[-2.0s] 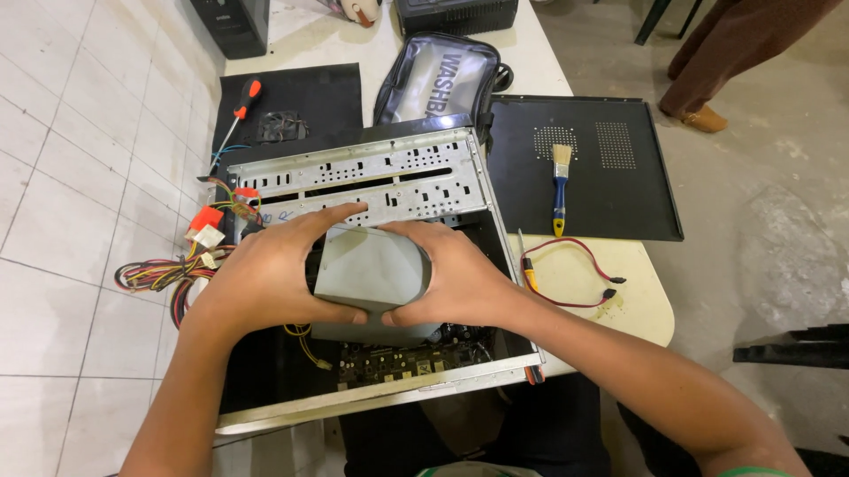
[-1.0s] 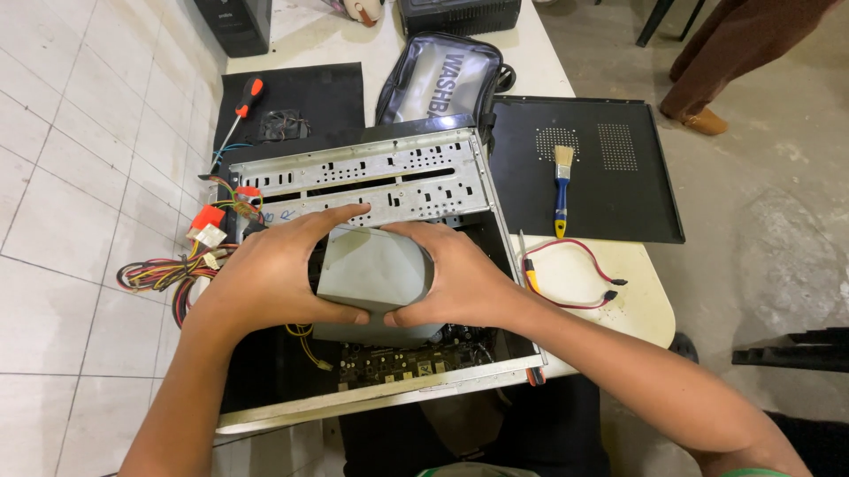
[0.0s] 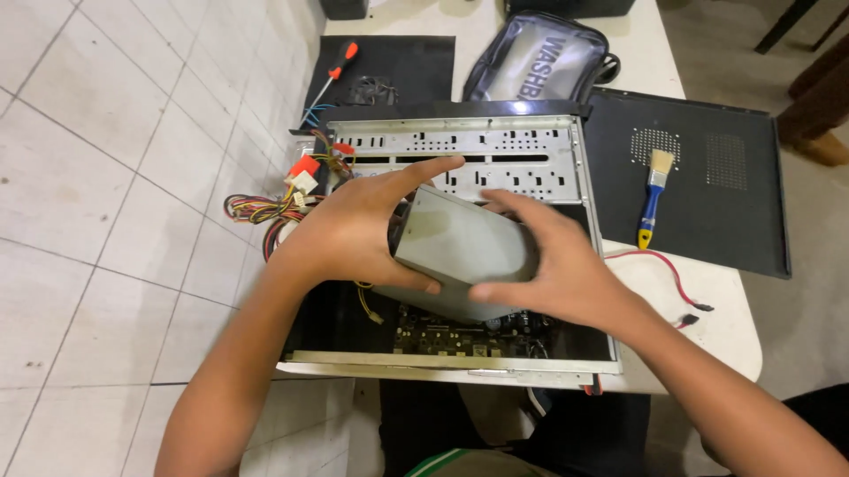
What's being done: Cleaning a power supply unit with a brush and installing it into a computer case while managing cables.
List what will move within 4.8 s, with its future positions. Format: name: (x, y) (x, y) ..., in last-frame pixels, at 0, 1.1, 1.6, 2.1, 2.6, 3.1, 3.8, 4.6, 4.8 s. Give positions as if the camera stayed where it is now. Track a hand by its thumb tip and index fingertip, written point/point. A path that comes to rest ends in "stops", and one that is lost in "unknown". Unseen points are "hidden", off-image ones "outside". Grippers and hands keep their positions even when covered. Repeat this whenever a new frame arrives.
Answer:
grey metal power supply unit with coloured cables: (460, 254) (485, 208) (507, 112) (511, 111) (517, 112) (524, 110) (499, 112) (512, 110) (511, 109)
left hand: (429, 293)/(459, 161) (417, 278)/(422, 63) (349, 160)/(314, 145) (378, 123)/(362, 123) (477, 89)/(501, 39) (545, 149)/(521, 66) (544, 178)/(525, 95) (504, 166)/(503, 84) (505, 169)/(502, 85)
right hand: (478, 290)/(485, 191) (520, 268)/(520, 146) (542, 165)/(550, 35) (520, 145)/(525, 53) (529, 154)/(575, 18) (524, 179)/(563, 98) (516, 216)/(558, 126) (522, 202)/(559, 116) (522, 199)/(562, 112)

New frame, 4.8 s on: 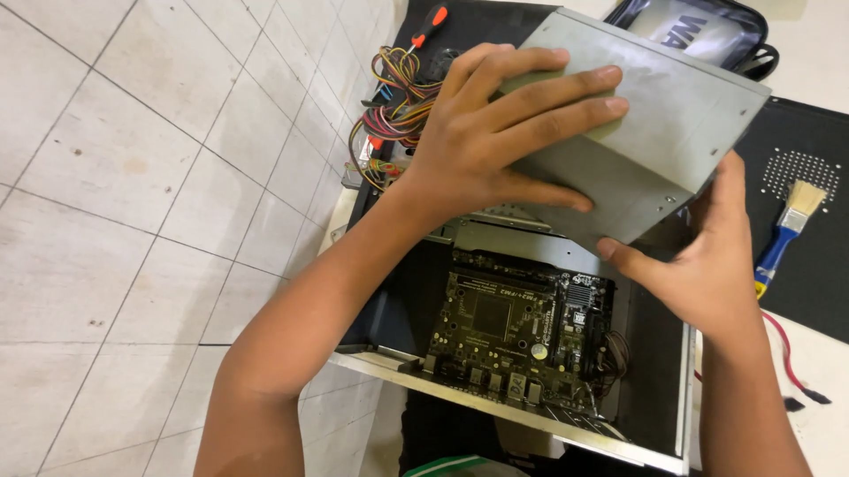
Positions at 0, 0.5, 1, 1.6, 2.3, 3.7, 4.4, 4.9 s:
grey metal power supply unit with coloured cables: (618, 130) (623, 130) (624, 129) (622, 133) (622, 127) (579, 130) stops
left hand: (594, 209)/(614, 103) (601, 206)/(614, 105) (602, 207)/(614, 107) (602, 209)/(614, 110) (606, 205)/(614, 107) (601, 230)/(600, 104) (601, 236)/(601, 107) (601, 238)/(601, 105)
right hand: (607, 239)/(688, 138) (608, 239)/(692, 139) (607, 242)/(685, 152) (608, 251)/(646, 113) (606, 245)/(665, 120) (600, 227)/(628, 137) (590, 237)/(620, 141) (587, 238)/(616, 150)

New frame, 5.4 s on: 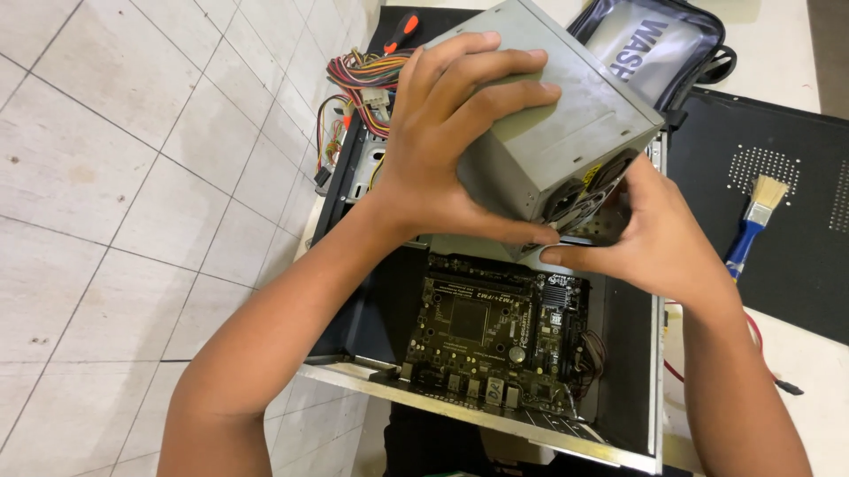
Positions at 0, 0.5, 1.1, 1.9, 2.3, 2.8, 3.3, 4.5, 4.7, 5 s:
grey metal power supply unit with coloured cables: (533, 123) (534, 127) (538, 123) (541, 129) (539, 125) (541, 128) (537, 132) (619, 28) (614, 38) (558, 102)
left hand: (561, 235)/(547, 97) (563, 228)/(549, 99) (565, 230)/(550, 91) (568, 231)/(552, 96) (567, 230)/(551, 99) (565, 230)/(552, 97) (514, 222)/(541, 96) unknown
right hand: (545, 251)/(576, 150) (791, 162)/(756, 102) (724, 224)/(759, 220) (690, 265)/(684, 259) (673, 309)/(672, 314) (688, 250)/(686, 241) (784, 214)/(777, 209) (603, 152)/(764, 139) (599, 187)/(723, 23) (588, 205)/(650, 89)

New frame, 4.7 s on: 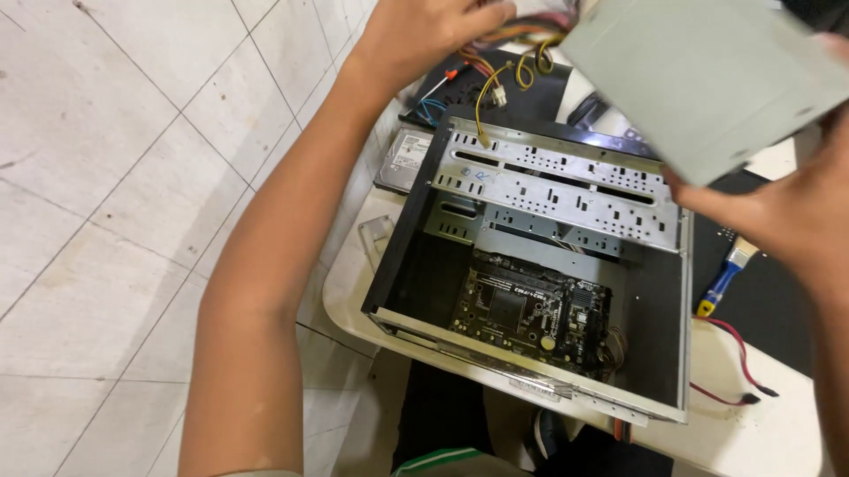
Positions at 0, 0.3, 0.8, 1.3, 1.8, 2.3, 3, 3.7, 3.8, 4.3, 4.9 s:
grey metal power supply unit with coloured cables: (703, 73) (645, 115) (639, 153) (643, 162) (654, 155) (644, 158) (626, 165) (680, 120) (675, 130) (638, 155) (628, 163)
left hand: (482, 22)/(503, 15) (478, 43)/(496, 57) (455, 125)/(489, 107) (639, 130)/(666, 93) (670, 140)/(665, 92) (605, 123)/(574, 97) (537, 214)/(574, 112) (636, 221)/(655, 10) (621, 255)/(660, 26) (579, 236)/(625, 78) (583, 223)/(606, 101)
right hand: (674, 176)/(786, 70) (653, 195)/(731, 106) (653, 234)/(662, 163) (689, 207)/(632, 187) (752, 203)/(798, 146) (643, 265)/(736, 141) (636, 252)/(649, 170) (751, 118)/(728, 94) (758, 110)/(705, 78) (712, 118)/(665, 133) (777, 222)/(765, 222)

